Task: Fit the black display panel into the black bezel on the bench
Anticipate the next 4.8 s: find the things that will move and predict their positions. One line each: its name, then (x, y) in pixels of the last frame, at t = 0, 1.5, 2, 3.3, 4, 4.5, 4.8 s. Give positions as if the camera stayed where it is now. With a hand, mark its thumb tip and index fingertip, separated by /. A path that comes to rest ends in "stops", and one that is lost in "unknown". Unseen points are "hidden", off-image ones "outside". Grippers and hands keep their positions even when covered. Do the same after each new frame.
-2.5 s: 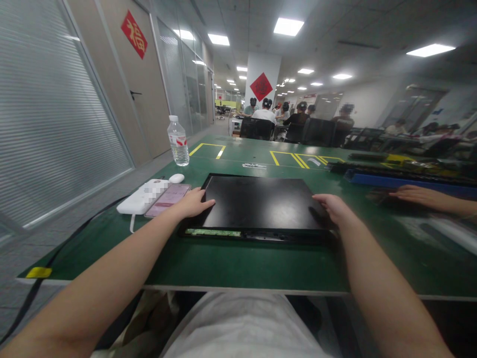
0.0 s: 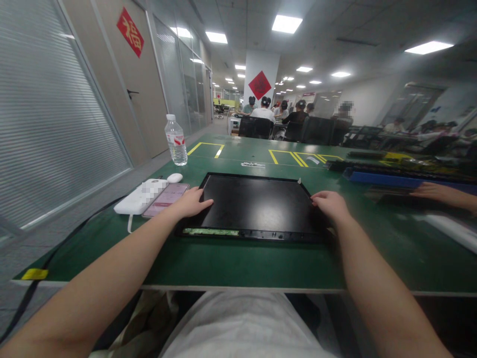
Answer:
left hand: (214, 200)/(206, 196) (214, 201)/(206, 195) (206, 216)/(211, 194) (200, 225)/(216, 199) (203, 224)/(215, 198) (205, 200)/(208, 191) (199, 198)/(206, 191)

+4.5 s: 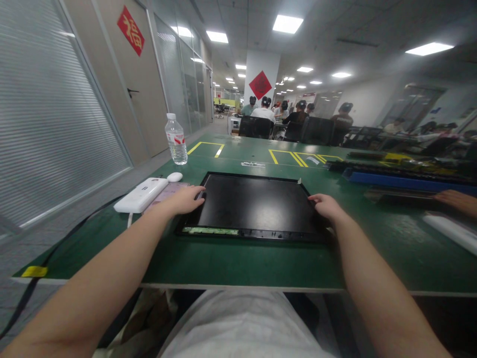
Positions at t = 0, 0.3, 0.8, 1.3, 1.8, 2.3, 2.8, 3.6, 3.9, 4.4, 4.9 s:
left hand: (205, 200)/(208, 191) (200, 198)/(206, 190) (204, 187)/(204, 175) (204, 181)/(202, 174) (206, 187)/(203, 174) (210, 188)/(201, 176) (208, 194)/(202, 178) (209, 198)/(208, 187) (208, 198)/(208, 189) (210, 194)/(207, 183) (214, 194)/(209, 185)

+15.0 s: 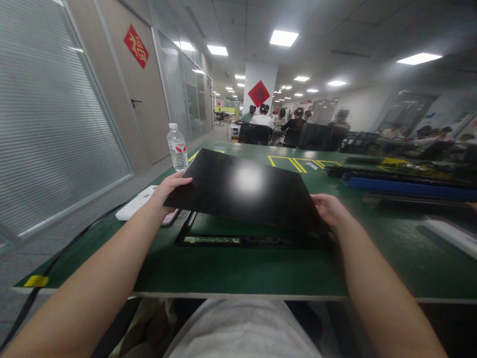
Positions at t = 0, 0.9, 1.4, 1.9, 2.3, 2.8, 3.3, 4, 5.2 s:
black display panel: (247, 190) (249, 200) (252, 203) stops
left hand: (195, 182)/(200, 172) (207, 193)/(206, 186) (213, 199)/(211, 193) (214, 201)/(211, 196) stops

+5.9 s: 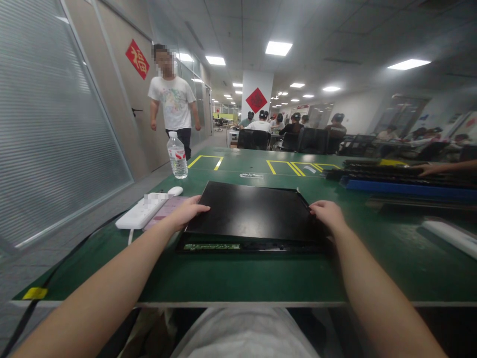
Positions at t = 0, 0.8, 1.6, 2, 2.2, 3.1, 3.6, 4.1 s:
left hand: (214, 210)/(213, 201) (214, 209)/(213, 198) (213, 208)/(210, 202) (210, 213)/(209, 209) (209, 213)/(207, 208) (210, 214)/(207, 207) (211, 224)/(213, 206) (204, 241)/(218, 212)

